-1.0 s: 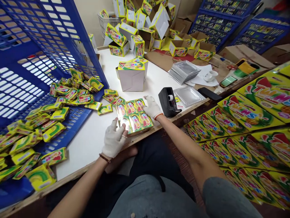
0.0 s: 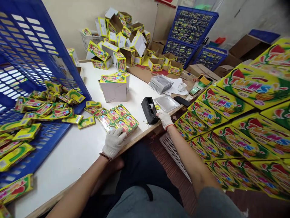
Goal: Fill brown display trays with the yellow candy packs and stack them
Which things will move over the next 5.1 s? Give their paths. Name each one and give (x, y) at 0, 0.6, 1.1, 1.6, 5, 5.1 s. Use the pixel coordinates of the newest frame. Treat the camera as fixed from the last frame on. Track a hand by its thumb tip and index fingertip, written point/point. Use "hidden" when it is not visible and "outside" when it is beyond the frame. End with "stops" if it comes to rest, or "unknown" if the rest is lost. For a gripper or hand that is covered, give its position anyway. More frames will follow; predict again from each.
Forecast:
left hand: (123, 136)/(125, 135) (121, 137)/(124, 135) (121, 138)/(123, 139) (128, 137)/(127, 136) (123, 153)/(123, 142) (122, 156)/(122, 145)
right hand: (156, 112)/(157, 117) (158, 131)/(161, 135) (127, 134)/(131, 138) (128, 134)/(131, 138) (247, 54)/(241, 51) (184, 66)/(182, 61)

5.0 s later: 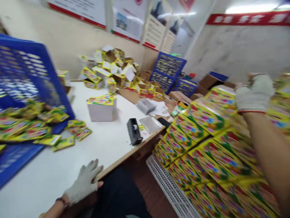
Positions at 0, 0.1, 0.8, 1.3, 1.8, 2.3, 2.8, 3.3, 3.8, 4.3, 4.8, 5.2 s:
brown display tray with yellow sides: hidden hidden (98, 129) (75, 166) (84, 169) stops
brown display tray with yellow sides: (101, 109) (101, 109) (100, 107) (117, 130) stops
yellow candy pack: hidden hidden hidden hidden (80, 141) (83, 142) (78, 176) (75, 180) (81, 190) (83, 192) stops
yellow candy pack: (64, 143) (64, 143) (64, 143) (64, 143) (67, 146) (70, 150) (36, 162) (33, 200) (43, 199) (65, 174) (76, 178) (81, 180)
left hand: (100, 182)/(101, 168) (98, 186)/(100, 172) (75, 199)/(79, 193) (67, 178)/(46, 173) (62, 151)/(68, 150) (64, 156)/(70, 152) (34, 164)/(47, 156) (30, 198)/(47, 179) (34, 199)/(49, 187) (60, 176)/(63, 178) (68, 190)/(62, 181) outside
right hand: (193, 99)/(191, 95) (157, 100)/(156, 96) (105, 128)/(106, 125) (78, 160)/(71, 161) (87, 137)/(82, 137) (88, 145)/(87, 139) (82, 186)/(83, 175) (82, 179)/(75, 171) (83, 185)/(83, 186) (71, 162)/(67, 162) (88, 170)/(84, 171) (87, 174)/(85, 174)

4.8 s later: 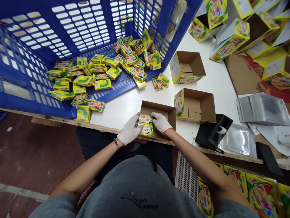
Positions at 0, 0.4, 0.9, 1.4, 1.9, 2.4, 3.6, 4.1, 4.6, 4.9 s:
yellow candy pack: (96, 105) (114, 106) (147, 106) (146, 110) (144, 113) (145, 114) (147, 110) stops
yellow candy pack: (83, 113) (83, 113) (83, 113) (83, 113) (83, 113) (86, 114) (155, 134) (160, 132) stops
yellow candy pack: (79, 99) (79, 99) (79, 99) (79, 99) (79, 99) (79, 99) (83, 105) (151, 109) (163, 122) (163, 121)
left hand: (143, 126)/(140, 114) (101, 109)/(104, 106) (146, 106)/(139, 103) (162, 139)/(150, 129) (162, 142)/(150, 133) (92, 119)/(84, 113) (93, 110)/(82, 104) (150, 124)/(144, 107) (155, 136)/(151, 133) (139, 92)/(138, 88)
right hand: (153, 120)/(150, 117) (152, 122)/(149, 119) (153, 115)/(151, 108) (152, 111)/(151, 108) (148, 117)/(146, 112) (149, 116)/(146, 113) (160, 133)/(158, 132) (155, 113)/(151, 108) (163, 121)/(159, 119) (159, 118)/(154, 116)

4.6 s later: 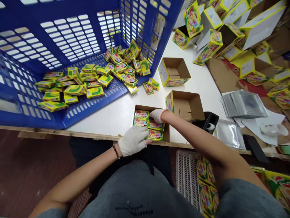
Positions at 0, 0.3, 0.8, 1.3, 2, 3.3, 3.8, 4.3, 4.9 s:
yellow candy pack: (131, 88) (130, 89) (134, 88) (158, 114) (154, 117) hidden (153, 119) hidden hidden
yellow candy pack: hidden hidden hidden (95, 92) (95, 92) (124, 105) (138, 135) stops
yellow candy pack: hidden hidden hidden (119, 87) (119, 87) (119, 87) (119, 87) (119, 88) (134, 106)
left hand: (150, 139)/(146, 137) (131, 99)/(130, 94) (142, 94)/(131, 83) (156, 131)/(153, 130) (159, 138)/(153, 133) (125, 103)/(126, 100) (112, 97)/(114, 92) (119, 90)/(119, 88) (116, 93)/(119, 88)
right hand: (157, 124)/(153, 123) (153, 122)/(148, 120) (149, 110)/(146, 114) (159, 112)/(157, 112) (157, 114)/(156, 114) (142, 116)/(141, 113) (144, 133)/(143, 131) (144, 123)/(143, 120) (146, 113)/(145, 111)

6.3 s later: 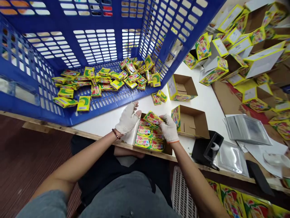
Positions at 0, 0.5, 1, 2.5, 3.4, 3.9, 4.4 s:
yellow candy pack: (154, 119) (147, 124) stops
yellow candy pack: (84, 104) (84, 104) (112, 109) (160, 149) (165, 142) (154, 146) (158, 145)
left hand: (141, 113)/(140, 105) (119, 111)/(116, 102) (105, 110)/(104, 105) (143, 140)/(149, 136) (155, 151)/(148, 147) (130, 125)/(128, 123) unknown
right hand: (157, 120)/(157, 119) (149, 127)/(146, 123) (148, 124)/(145, 124) (161, 143)/(161, 144) (164, 137)/(161, 137) (157, 147)/(157, 147) (154, 140)/(155, 142)

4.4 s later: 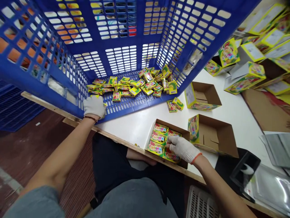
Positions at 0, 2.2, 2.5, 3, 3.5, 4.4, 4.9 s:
right hand: (169, 147)/(169, 149) (166, 125)/(165, 125) (179, 130)/(178, 128) (182, 131)/(180, 131) (189, 131)/(184, 130) stops

